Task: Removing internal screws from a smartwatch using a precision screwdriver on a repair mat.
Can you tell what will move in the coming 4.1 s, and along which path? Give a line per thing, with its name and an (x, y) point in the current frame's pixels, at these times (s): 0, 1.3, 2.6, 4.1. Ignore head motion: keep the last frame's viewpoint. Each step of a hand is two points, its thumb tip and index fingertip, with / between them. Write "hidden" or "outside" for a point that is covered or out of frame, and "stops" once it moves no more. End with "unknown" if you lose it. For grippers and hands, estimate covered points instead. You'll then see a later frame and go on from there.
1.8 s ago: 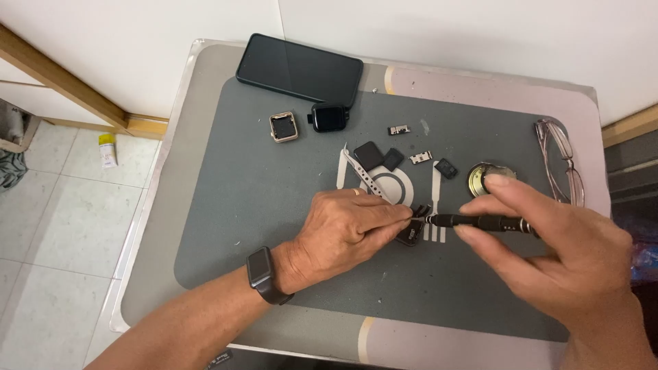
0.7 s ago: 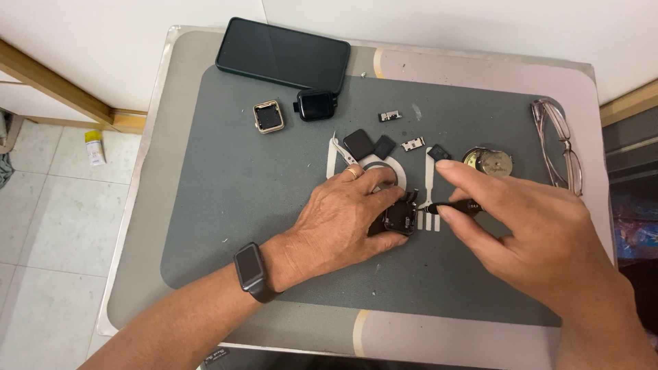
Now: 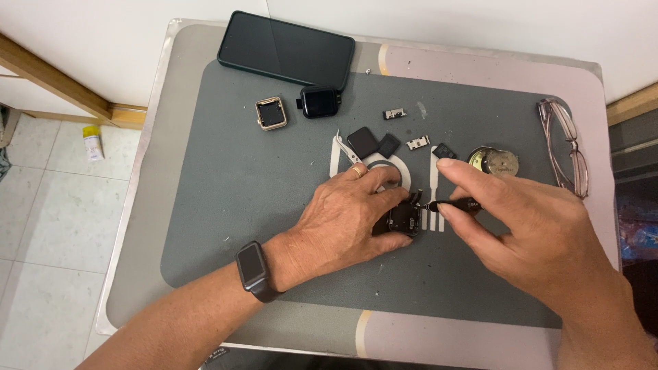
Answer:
black precision screwdriver: (456, 206) (456, 206) (459, 205) (496, 202)
left hand: (407, 242)/(405, 195) (409, 243)/(406, 195) (408, 242)/(405, 196) (415, 229)/(413, 206)
right hand: (450, 204)/(446, 167) (448, 202)/(445, 169) (454, 202)/(446, 168) (485, 200)/(522, 132)

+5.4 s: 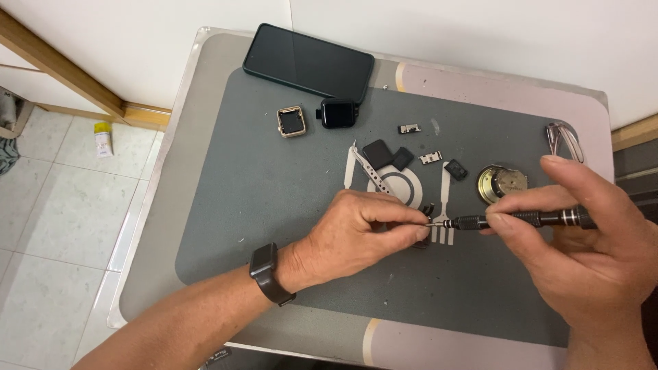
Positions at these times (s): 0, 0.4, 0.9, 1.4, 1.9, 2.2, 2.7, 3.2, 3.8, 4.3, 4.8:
black precision screwdriver: (511, 220) (520, 220) (511, 235) (499, 233) (482, 229) (486, 226) (477, 224) (470, 219) (468, 219) (468, 218) (463, 212)
left hand: (426, 231)/(429, 223) (417, 225)/(428, 220) (403, 205)/(412, 223) (402, 202)/(408, 223) (401, 196)/(406, 213) (398, 193)/(410, 213) (415, 252)/(415, 201) (419, 254)/(412, 208) stops
right hand: (503, 218)/(550, 156) (517, 215)/(574, 157) (505, 238)/(587, 198) (486, 237)/(558, 192) (469, 231)/(527, 203) (477, 229)/(534, 199) (469, 213)/(475, 188) (460, 212)/(467, 183) (457, 211)/(465, 183) (450, 217)/(462, 183) (452, 215)/(440, 174)

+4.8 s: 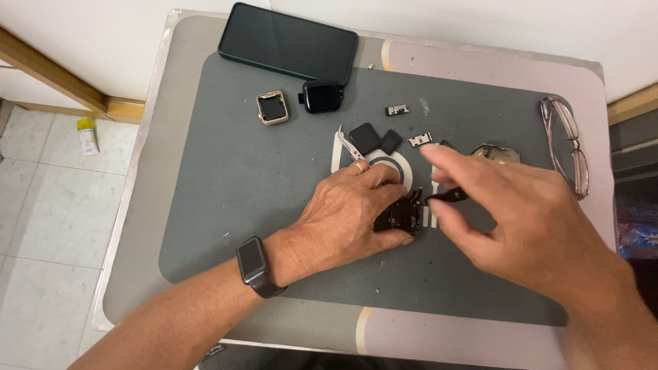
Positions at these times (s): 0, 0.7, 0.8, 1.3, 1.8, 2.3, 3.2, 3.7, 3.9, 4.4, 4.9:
black precision screwdriver: (452, 195) (449, 195) (451, 197) (461, 191) (454, 196) (458, 199) (442, 217) (452, 197) (444, 203) (449, 200) (441, 208)
opened black smartwatch body: (405, 216) (400, 214) (399, 215) (401, 216) (401, 216) (400, 216) (394, 225) (389, 215) stops
left hand: (408, 240)/(403, 194) (401, 238)/(398, 198) (401, 238)/(398, 197) (401, 240)/(402, 194) (398, 240)/(402, 194) (399, 240)/(405, 195) (389, 253)/(398, 211) (388, 237)/(391, 194) (389, 236)/(393, 194) (389, 237)/(393, 193) (381, 236)/(394, 197)
right hand: (441, 199)/(427, 157) (437, 199)/(432, 152) (447, 190)/(434, 157) (436, 187)/(438, 152) (451, 201)/(428, 164) (433, 189)/(435, 166) (435, 211)/(412, 189) (436, 180)/(433, 163) (428, 197)/(421, 169) (440, 184)/(429, 163) (429, 204)/(420, 175)

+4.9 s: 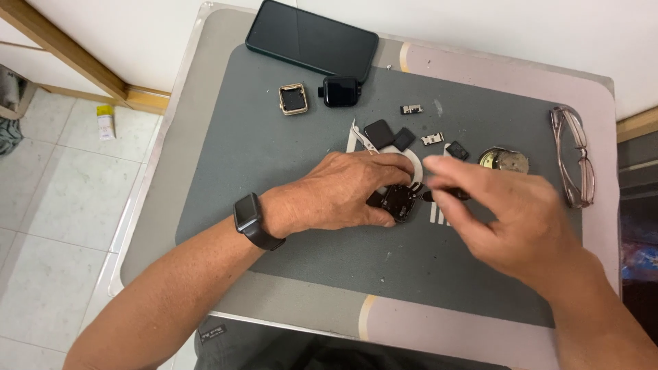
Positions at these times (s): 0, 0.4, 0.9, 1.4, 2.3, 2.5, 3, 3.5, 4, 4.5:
black precision screwdriver: (452, 194) (465, 190) (460, 191) (460, 194) (461, 200) (465, 196) (462, 192) (465, 188) (461, 184) (459, 188)
right hand: (441, 192)/(435, 161) (438, 174)/(452, 152) (459, 178)/(443, 162) (437, 195)/(419, 179) (438, 195)/(438, 174) (444, 189)/(452, 166) (444, 179)/(450, 164) (433, 178)/(455, 152) (453, 186)/(445, 152) (439, 183)/(446, 161)

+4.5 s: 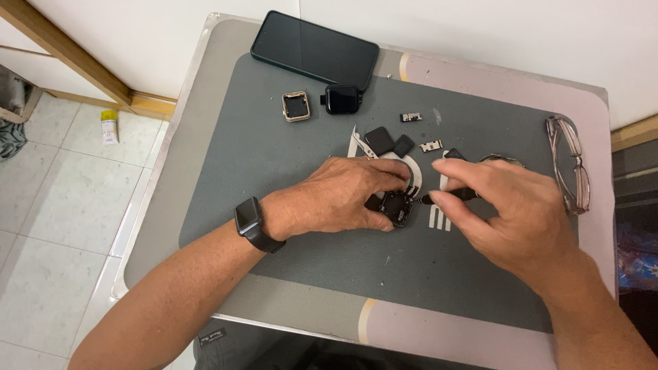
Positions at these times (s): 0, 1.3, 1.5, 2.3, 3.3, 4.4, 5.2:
right hand: (435, 189)/(442, 168) (443, 201)/(433, 167) (434, 188)/(444, 168) (436, 203)/(431, 171) (436, 186)/(441, 161) (442, 203)/(430, 172) (436, 191)/(441, 171)

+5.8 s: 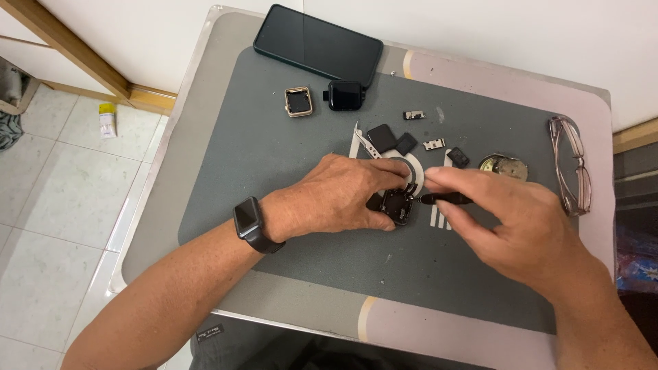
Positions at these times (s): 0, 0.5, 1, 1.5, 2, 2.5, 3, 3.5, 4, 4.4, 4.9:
black precision screwdriver: (451, 198) (461, 190) (457, 195) (455, 197) (455, 195) (460, 192) (460, 193) (450, 198) (462, 192) (463, 190) (452, 195)
curved silver tweezers: (374, 153) (374, 153) (392, 149) stops
larger flat black square watch part: (381, 139) (381, 139) (393, 126) stops
right hand: (442, 204)/(433, 175) (446, 183)/(455, 162) (460, 193)/(443, 163) (443, 188)/(444, 173) (450, 205)/(439, 168) (443, 186)/(447, 162) (452, 186)/(446, 161) (445, 200)/(432, 176) (440, 183)/(453, 164) (444, 181)/(453, 159) (444, 196)/(436, 168)

